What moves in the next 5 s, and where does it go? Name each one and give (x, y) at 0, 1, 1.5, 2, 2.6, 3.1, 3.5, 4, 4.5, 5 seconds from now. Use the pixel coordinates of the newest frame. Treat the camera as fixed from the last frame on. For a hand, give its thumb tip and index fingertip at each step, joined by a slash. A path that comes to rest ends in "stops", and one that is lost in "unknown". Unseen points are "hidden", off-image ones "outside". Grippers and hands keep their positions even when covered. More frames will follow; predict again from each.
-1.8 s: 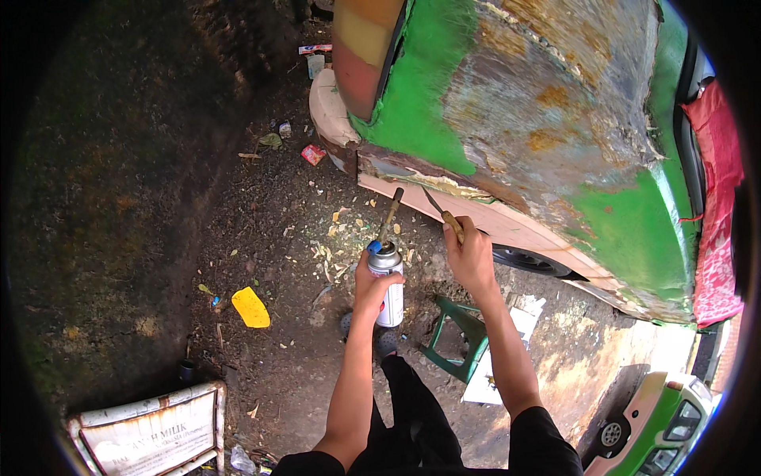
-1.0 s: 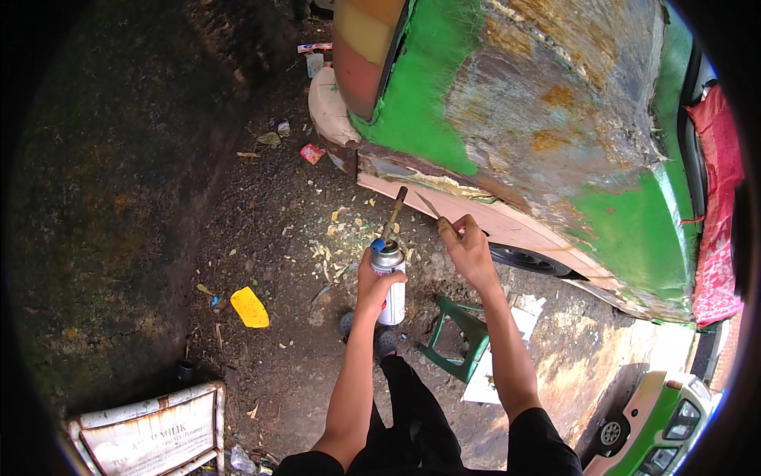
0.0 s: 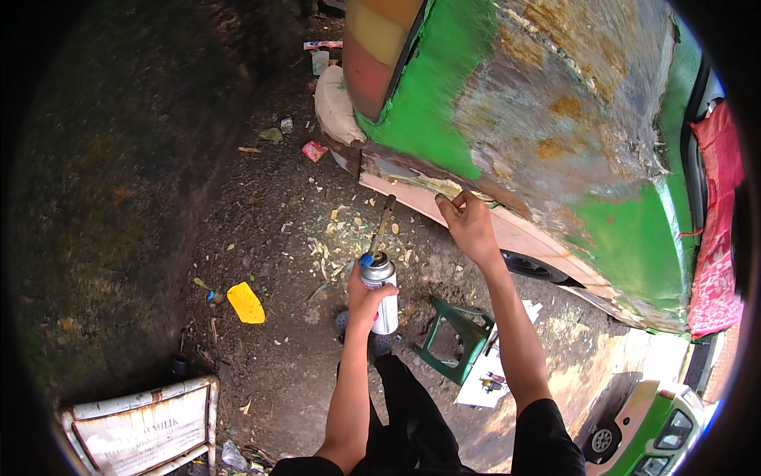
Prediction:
butane canister with torch nozzle: (378, 276) (348, 286) (359, 285) (348, 304) (353, 292) (342, 284) (347, 283) (376, 266) stops
wooden-handled paint scraper: (445, 198) (411, 192) (399, 189) (396, 235) (411, 199) (394, 194) (412, 232) (434, 223) (440, 211) (446, 206)
left hand: (395, 289)/(379, 264) (367, 294)/(349, 275) (377, 295)/(359, 274) (367, 311)/(347, 289) (370, 304)/(354, 281) (358, 294)/(341, 272) (365, 295)/(347, 273) (390, 279)/(377, 253) stops
right hand: (441, 200)/(457, 213) (409, 194)/(425, 201) (396, 193)/(412, 195) (393, 241)/(407, 239) (410, 205)/(424, 213) (391, 198)/(404, 204) (410, 231)/(421, 238) (441, 224)/(438, 238) (446, 215)/(445, 232) (450, 211)/(453, 228)

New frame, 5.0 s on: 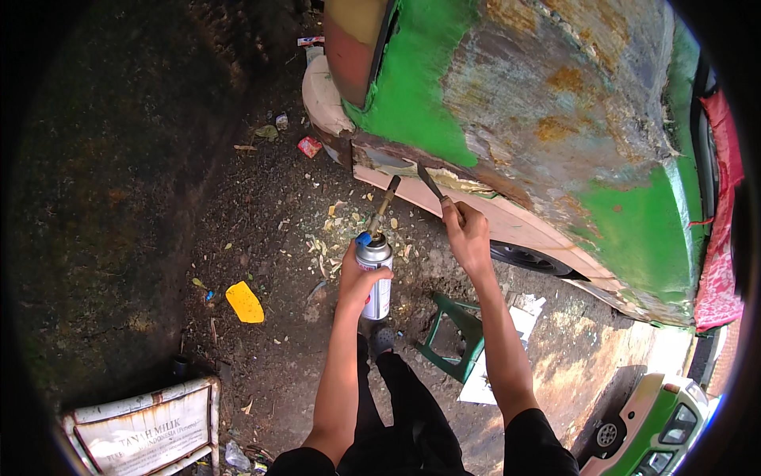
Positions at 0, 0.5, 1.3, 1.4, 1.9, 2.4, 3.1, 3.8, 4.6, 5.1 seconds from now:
butane canister with torch nozzle: (375, 259) (378, 260) (383, 260) (383, 260) (384, 258) (372, 264) (336, 285) (335, 285) (345, 288) (344, 283)
wooden-handled paint scraper: (442, 198) (438, 195) (440, 194) (440, 194) (438, 192) (429, 192) (419, 187) (415, 193) (416, 189) (404, 186)
left hand: (389, 273)/(375, 246) (393, 274)/(381, 246) (398, 274)/(385, 246) (399, 274)/(386, 246) (399, 273)/(386, 244) (388, 277)/(372, 249) (353, 296)/(337, 272) (353, 298)/(339, 272) (361, 300)/(344, 275) (361, 299)/(347, 272)
right hand: (447, 203)/(450, 220) (443, 202)/(448, 213) (445, 199)/(453, 214) (445, 199)/(452, 213) (438, 201)/(445, 209) (427, 199)/(433, 205) (412, 191)/(422, 198) (414, 202)/(423, 209) (411, 198)/(421, 206) (400, 189)/(409, 195)

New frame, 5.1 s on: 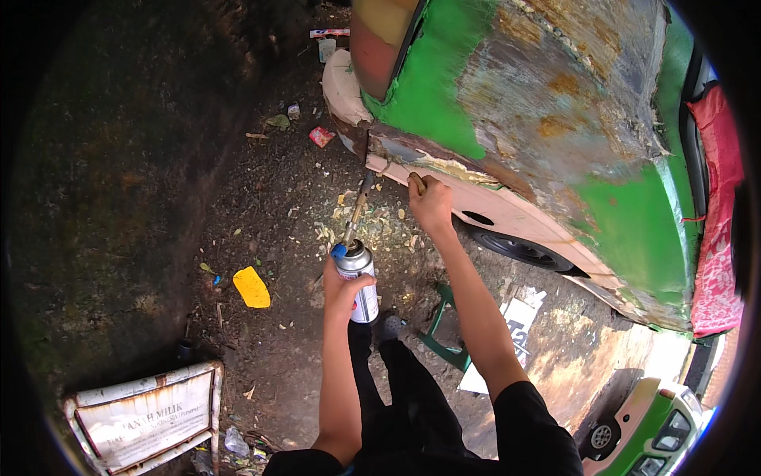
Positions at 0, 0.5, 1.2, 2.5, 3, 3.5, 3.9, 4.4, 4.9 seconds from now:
butane canister with torch nozzle: (356, 265) (352, 263) (355, 259) (356, 265) (353, 262) (354, 261) (367, 241) (366, 236) (365, 235)
wooden-handled paint scraper: (414, 176) (418, 177) (406, 171) (416, 178) (409, 176) (416, 184) (430, 199) (425, 195) (420, 189)
left hand: (372, 281)/(359, 255) (369, 275)/(352, 251) (370, 272)/(355, 247) (372, 277)/(356, 252) (370, 277)/(353, 252) (370, 272)/(354, 248) (380, 253)/(366, 231) (381, 247)/(366, 226) (380, 246)/(365, 226)
right hand: (410, 179)/(418, 185) (414, 182)/(422, 187) (406, 176)/(415, 179) (411, 180)/(420, 189) (407, 182)/(415, 186) (413, 187)/(420, 194) (430, 206)/(435, 216) (428, 199)/(428, 218) (423, 193)/(430, 214)

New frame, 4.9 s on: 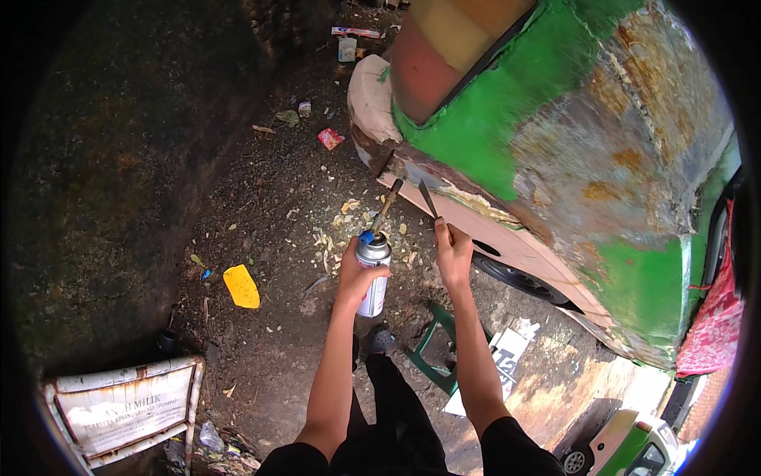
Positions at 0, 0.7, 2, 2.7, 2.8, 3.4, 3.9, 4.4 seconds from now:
butane canister with torch nozzle: (373, 257) (373, 256) (331, 285) (346, 287) (347, 285) (347, 283) (347, 279) (345, 276)
wooden-handled paint scraper: (436, 217) (432, 214) (412, 203) (429, 213) (420, 204) (417, 200) (425, 210) (414, 204)
left hand: (388, 271)/(374, 247) (385, 270)/(374, 244) (347, 299)/(331, 272) (362, 300)/(346, 273) (363, 300)/(347, 272) (363, 297)/(346, 272) (364, 291)/(346, 265) (362, 290)/(347, 263)
right hand: (440, 222)/(443, 243) (437, 220)/(436, 235) (413, 208)/(413, 220) (424, 213)/(423, 230) (422, 210)/(420, 228) (417, 205)/(417, 221) (420, 213)/(415, 230) (417, 210)/(413, 230)

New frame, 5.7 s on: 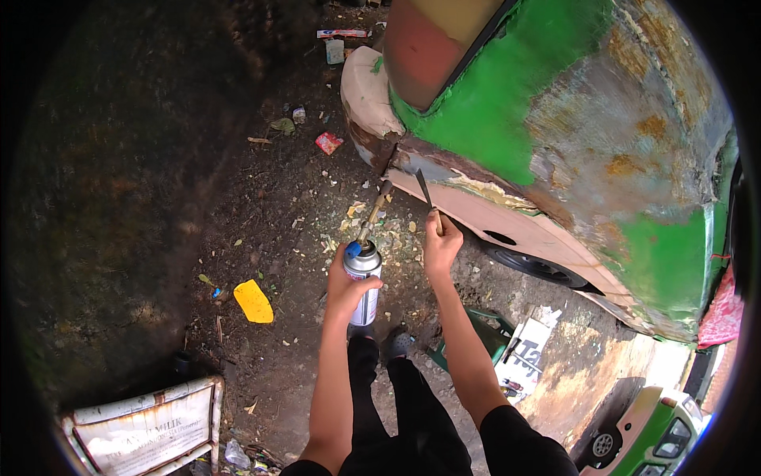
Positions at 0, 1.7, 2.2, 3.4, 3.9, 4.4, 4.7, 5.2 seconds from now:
butane canister with torch nozzle: (363, 267) (360, 284) (414, 310) (465, 293) (457, 300) (446, 311) (458, 300) (469, 291)
wooden-handled paint scraper: (432, 207) (462, 248) (503, 269) (512, 223) (513, 232) (518, 244) (516, 231) (519, 230)
left hand: (379, 280)/(363, 253) (376, 299)/(363, 267) (433, 324)/(417, 293) (488, 288)/(469, 278) (481, 301)/(463, 286) (472, 313)/(454, 294) (483, 304)/(462, 285) (491, 291)/(471, 272)
right hand: (425, 209)/(425, 225) (463, 252)/(454, 273) (509, 272)/(502, 294) (516, 229)/(507, 248) (520, 238)/(511, 258) (524, 249)/(514, 267) (523, 239)/(512, 257) (527, 237)/(518, 252)

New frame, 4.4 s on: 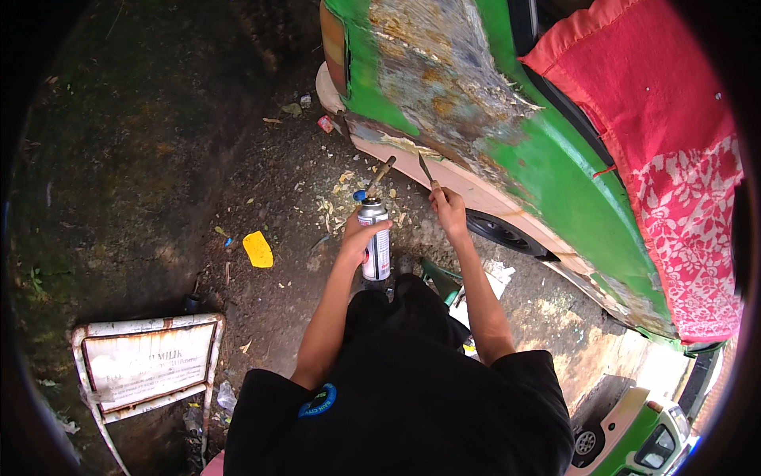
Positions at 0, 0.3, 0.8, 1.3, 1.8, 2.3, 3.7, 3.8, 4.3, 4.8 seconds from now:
butane canister with torch nozzle: (373, 223) (382, 216) (395, 213) (395, 213) (398, 213) (398, 214) (396, 214) stops
left hand: (391, 225)/(381, 212) (400, 219)/(388, 207) (411, 214)/(399, 201) (411, 214)/(398, 203) (414, 214)/(401, 203) (414, 216)/(400, 205) (412, 215)/(398, 204) stops
right hand: (435, 184)/(432, 200) (435, 178)/(433, 194) (439, 176)/(439, 191) (438, 170)/(439, 184) (438, 168)/(438, 182) (435, 171)/(434, 189) stops

